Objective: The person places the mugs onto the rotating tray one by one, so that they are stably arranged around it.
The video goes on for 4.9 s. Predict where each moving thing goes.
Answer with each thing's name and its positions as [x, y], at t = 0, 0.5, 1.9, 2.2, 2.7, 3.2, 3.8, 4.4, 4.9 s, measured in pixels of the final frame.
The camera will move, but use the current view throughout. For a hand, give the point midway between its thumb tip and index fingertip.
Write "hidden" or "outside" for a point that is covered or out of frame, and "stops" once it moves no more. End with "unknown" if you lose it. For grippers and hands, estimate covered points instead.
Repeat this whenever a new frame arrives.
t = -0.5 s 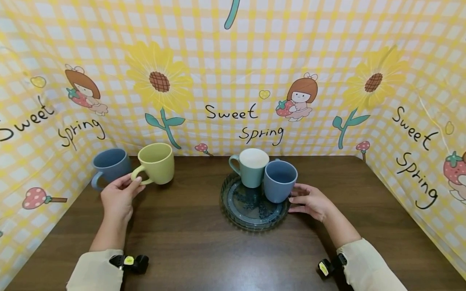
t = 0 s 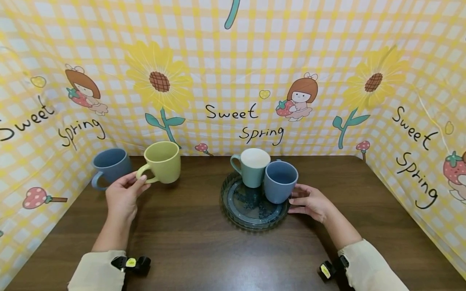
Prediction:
light green mug: [163, 162] [169, 163] [191, 164] [196, 165] [205, 166] [216, 168] [223, 167] [231, 168] [235, 172]
teal mug with white interior: [254, 167] [255, 167] [258, 167] [258, 167] [258, 167] [261, 167] stops
left hand: [139, 173] [144, 174] [163, 175] [168, 175] [177, 176] [187, 177] [195, 176] [205, 176] [209, 181]

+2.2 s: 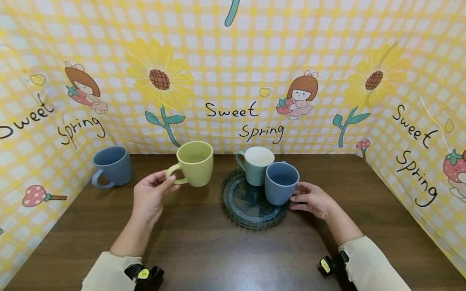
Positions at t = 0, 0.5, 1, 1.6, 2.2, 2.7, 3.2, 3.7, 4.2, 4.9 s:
light green mug: [196, 163] [205, 165] [217, 166] [223, 166] [231, 167] [235, 170] [237, 174] [239, 171] [241, 169] [244, 168]
teal mug with white interior: [258, 166] [259, 166] [261, 165] [262, 166] [263, 165] [264, 165] [265, 164] [269, 165] [273, 165] [274, 166]
blue mug: [281, 183] [281, 183] [281, 185] [280, 187] [281, 187] [281, 187] [280, 187] [280, 191] [278, 193] [276, 194]
left hand: [168, 174] [177, 174] [188, 175] [195, 175] [205, 174] [209, 180] [213, 187] [215, 185] [215, 181] [198, 177]

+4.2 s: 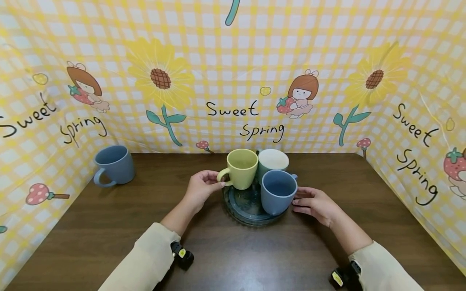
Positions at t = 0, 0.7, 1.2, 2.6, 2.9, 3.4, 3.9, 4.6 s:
left hand: [216, 179] [199, 175] [185, 175] [152, 174] [141, 173] [125, 172] [111, 172] [101, 171]

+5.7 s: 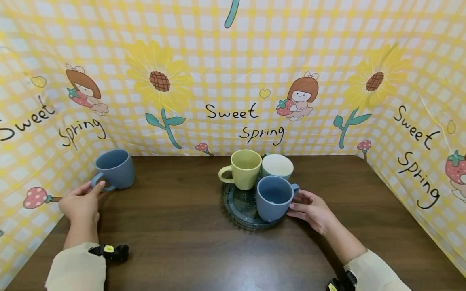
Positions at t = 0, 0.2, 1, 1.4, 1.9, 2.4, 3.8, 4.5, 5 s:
blue mug: [115, 169] [118, 170] [131, 169] [137, 169] [143, 169] [150, 169] [178, 173] [192, 173] [198, 174]
teal mug with white interior: [277, 168] [277, 168] [279, 171] [279, 171] [279, 171] [280, 171] [282, 175] [283, 177] [284, 178]
blue mug: [274, 198] [274, 198] [271, 200] [271, 199] [271, 199] [271, 200] [266, 201] [263, 201] [261, 201]
left hand: [96, 179] [97, 180] [105, 178] [110, 178] [116, 179] [122, 179] [150, 180] [164, 180] [170, 180]

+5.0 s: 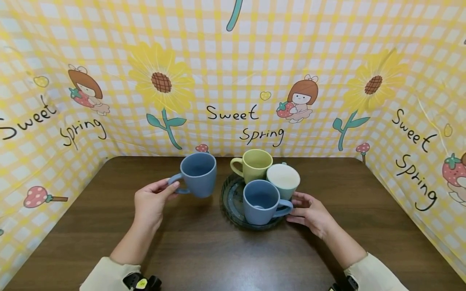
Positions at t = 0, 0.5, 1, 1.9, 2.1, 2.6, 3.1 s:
blue mug: [199, 175] [204, 174] [211, 173] [223, 172] [226, 172] [232, 173] [235, 175]
left hand: [171, 180] [176, 180] [182, 179] [196, 179] [200, 180] [209, 183] [216, 192]

